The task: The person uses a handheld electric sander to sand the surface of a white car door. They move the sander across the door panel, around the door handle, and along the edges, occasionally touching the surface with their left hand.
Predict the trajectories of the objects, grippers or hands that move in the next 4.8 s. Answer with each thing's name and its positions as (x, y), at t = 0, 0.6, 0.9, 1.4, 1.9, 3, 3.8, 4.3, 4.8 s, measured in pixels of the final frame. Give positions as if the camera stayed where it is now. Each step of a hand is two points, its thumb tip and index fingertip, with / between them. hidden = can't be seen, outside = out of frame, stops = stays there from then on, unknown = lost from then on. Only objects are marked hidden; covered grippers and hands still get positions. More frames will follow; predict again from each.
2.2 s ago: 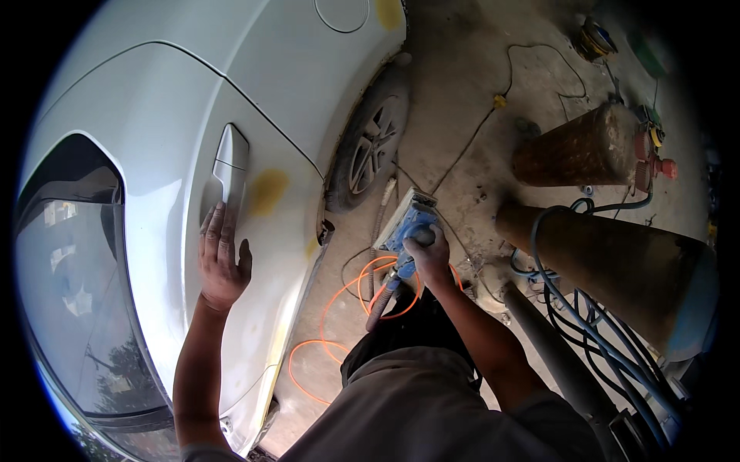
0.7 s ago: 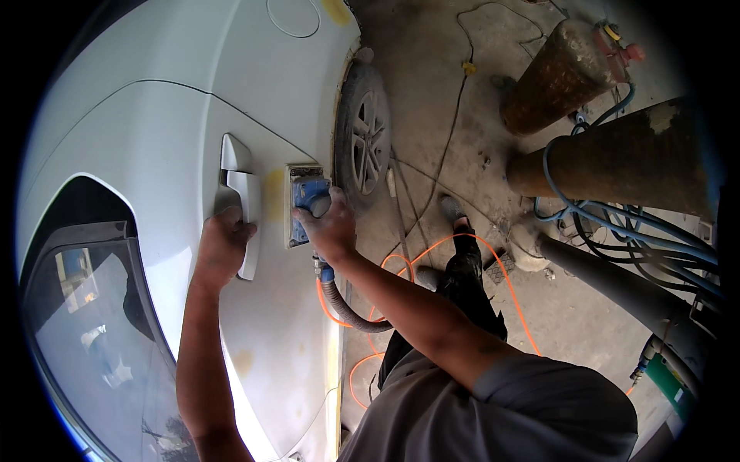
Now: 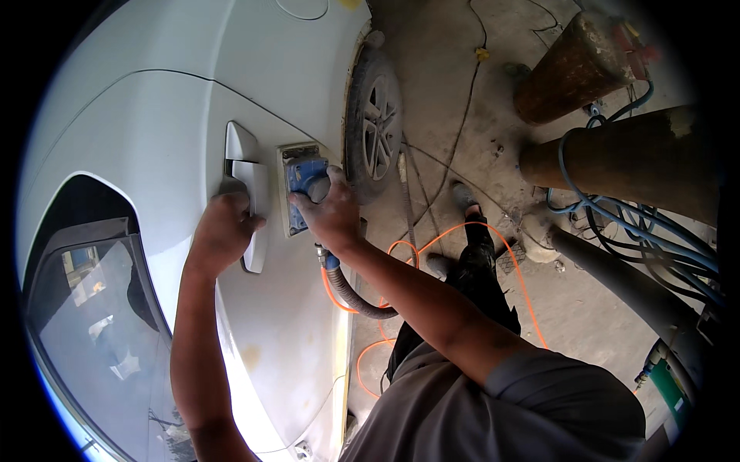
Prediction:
blue handheld sander: (305, 187) (301, 192) (311, 180) (291, 195) (297, 190) (298, 181) (296, 203) (300, 217) (303, 186)
left hand: (258, 218)/(247, 221) (261, 220)/(246, 221) (262, 220)/(247, 220) (260, 221)/(246, 220) (262, 221)/(248, 220) (259, 214)/(243, 218) (262, 210)/(248, 206) stops
right hand: (297, 198)/(329, 171) (294, 201)/(328, 174) (301, 190)/(333, 164) (290, 205)/(322, 174) (295, 205)/(325, 172) (295, 196)/(326, 165) (297, 218)/(324, 181) (300, 238)/(323, 202) (303, 211)/(328, 176)

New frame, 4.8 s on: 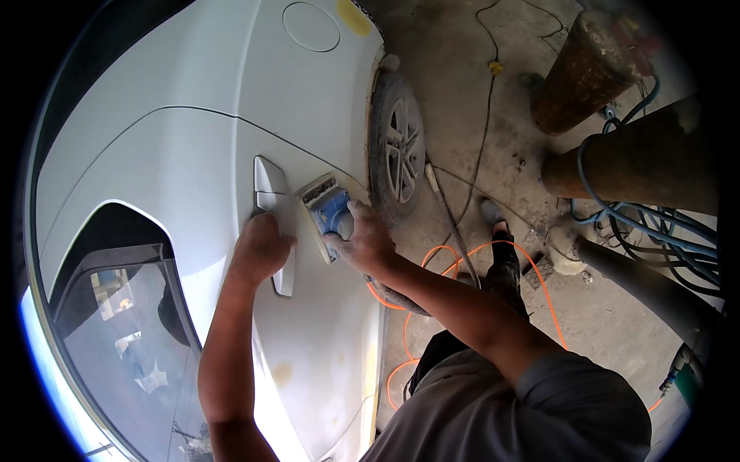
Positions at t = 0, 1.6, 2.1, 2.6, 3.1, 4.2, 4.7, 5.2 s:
blue handheld sander: (328, 214) (340, 208) (342, 179) (348, 166) (357, 188) (345, 207) (332, 199) (333, 215)
left hand: (291, 239)/(276, 234) (296, 225)/(278, 226) (293, 226)/(277, 224) (293, 232)/(277, 225) stops
right hand: (329, 238)/(353, 203) (341, 233)/(363, 199) (341, 205)/(364, 173) (343, 189)/(368, 158) (348, 207)/(377, 178) (336, 225)/(363, 197) (333, 223)/(354, 186) (337, 239)/(353, 204)

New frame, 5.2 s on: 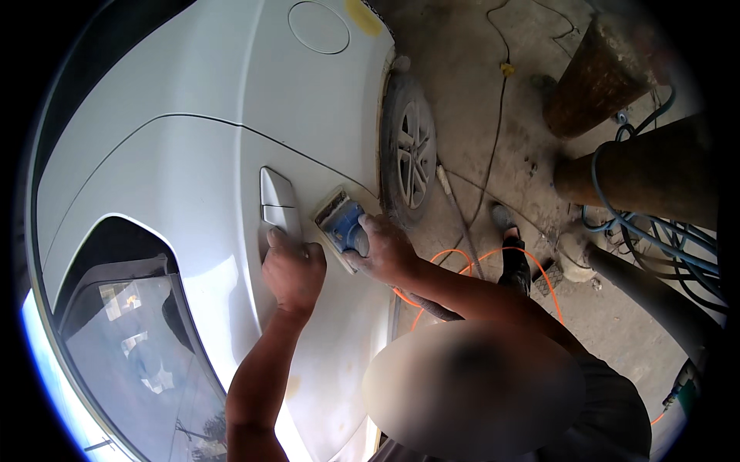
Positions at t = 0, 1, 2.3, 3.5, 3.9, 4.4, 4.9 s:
blue handheld sander: (342, 226) (347, 242) (346, 229) (359, 216) (350, 219) (339, 227) (354, 212)
left hand: (303, 246)/(287, 239) (299, 237)/(286, 240) (284, 243)/(280, 228) (288, 241)/(280, 227) stops
right hand: (347, 251)/(364, 214) (352, 265)/(365, 232) (348, 254)/(367, 218) (346, 230)/(376, 204) (342, 235)/(367, 206) (338, 242)/(363, 211) (347, 230)/(374, 200)

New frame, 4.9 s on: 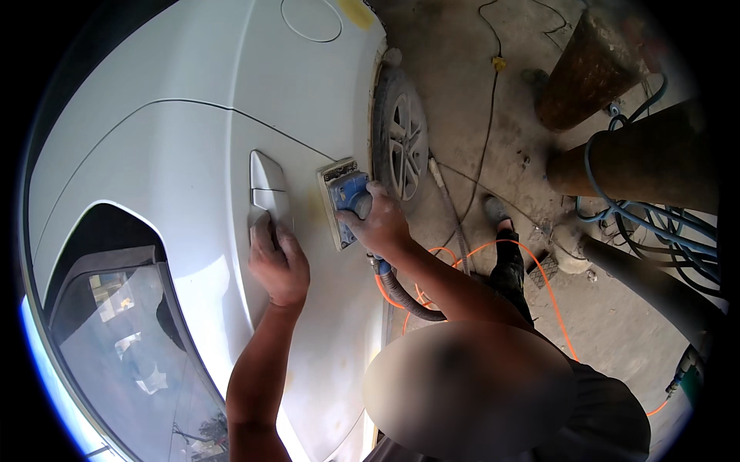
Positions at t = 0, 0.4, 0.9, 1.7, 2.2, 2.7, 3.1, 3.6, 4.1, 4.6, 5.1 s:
blue handheld sander: (346, 200) (335, 202) (341, 188) (341, 201) (344, 223) (352, 209) (351, 206) (339, 215) (316, 208) (334, 236) (334, 228)
right hand: (339, 218)/(366, 188) (333, 227)/(356, 193) (336, 215)/(362, 181) (344, 229)/(362, 194) (348, 247)/(366, 213) (345, 231)/(371, 203) (337, 220)/(363, 196) (331, 229)/(356, 207) (316, 226)/(342, 197) (336, 261)/(353, 230) (336, 249)/(354, 217)

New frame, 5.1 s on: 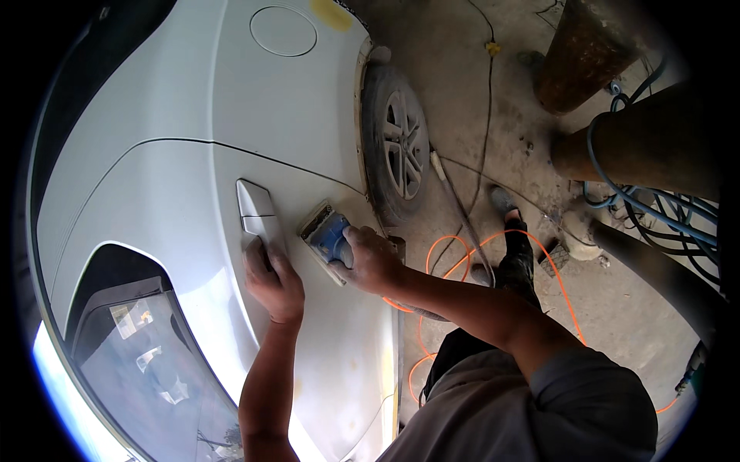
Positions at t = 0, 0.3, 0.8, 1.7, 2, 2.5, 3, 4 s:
blue handheld sander: (330, 239) (325, 204) (322, 203) (378, 166) (406, 231) (410, 220) (404, 220) (402, 218)
left hand: (268, 247)/(262, 238) (275, 239)/(278, 251) (289, 229)/(289, 241) (337, 248)/(348, 246) (337, 253)/(352, 243) (337, 251)/(356, 239) (331, 250)/(350, 240) (329, 254)/(346, 253)
right hand: (333, 260)/(348, 227) (331, 231)/(348, 200) (326, 228)/(345, 192) (378, 189)/(404, 159) (401, 244)/(420, 222) (409, 225)/(424, 203) (401, 231)/(418, 208) (398, 236)/(419, 209)

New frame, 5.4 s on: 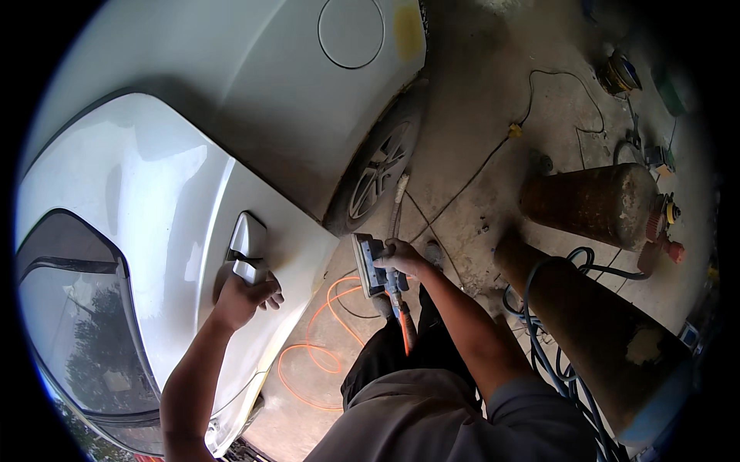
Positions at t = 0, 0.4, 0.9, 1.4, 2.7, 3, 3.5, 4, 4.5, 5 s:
blue handheld sander: (376, 263) (467, 258) (496, 232) (465, 211) (382, 214) (353, 240) (311, 304) (305, 321) (310, 320) (312, 333)
white rear car door: (188, 304) (189, 283) (172, 314) stops
left hand: (274, 282)/(274, 284) (246, 241)/(233, 244) (260, 243)/(240, 234) (258, 236)/(251, 233) (265, 253)/(234, 247) (361, 284)/(347, 283) (366, 304)/(329, 328) (344, 308)/(316, 341) (346, 310)/(317, 335) (331, 323)/(324, 343)
right hand: (378, 263)/(387, 245) (461, 256)/(485, 251) (491, 235)/(517, 228) (458, 227)/(487, 207) (409, 230)/(388, 201) (383, 244)/(355, 220) (335, 304)/(306, 277) (333, 326)/(305, 301) (335, 324)/(314, 301) (320, 331)/(305, 322)

